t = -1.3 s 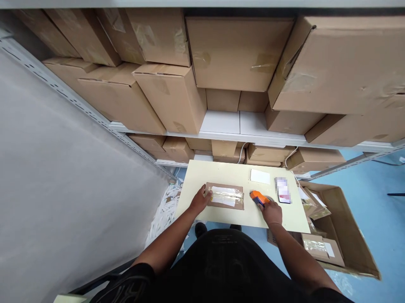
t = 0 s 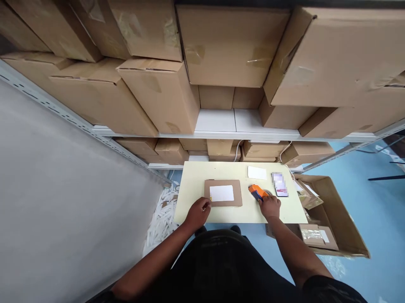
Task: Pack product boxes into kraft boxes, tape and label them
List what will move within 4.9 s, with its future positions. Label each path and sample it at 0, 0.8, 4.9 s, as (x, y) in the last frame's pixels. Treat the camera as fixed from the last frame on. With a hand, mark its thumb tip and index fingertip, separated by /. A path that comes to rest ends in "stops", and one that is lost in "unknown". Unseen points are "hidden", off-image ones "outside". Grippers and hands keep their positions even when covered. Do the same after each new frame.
small kraft box with white label: (223, 193) (223, 193) (210, 183)
orange and blue tape dispenser: (258, 193) (272, 214) (238, 192)
left hand: (209, 206)/(212, 205) (254, 187)/(252, 190) (220, 202)/(218, 183)
right hand: (261, 199)/(262, 199) (272, 211)/(273, 225) (239, 184)/(238, 190)

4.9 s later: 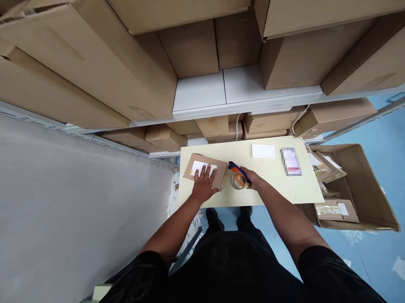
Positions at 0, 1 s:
left hand: (219, 189)/(215, 169) (217, 201)/(219, 179)

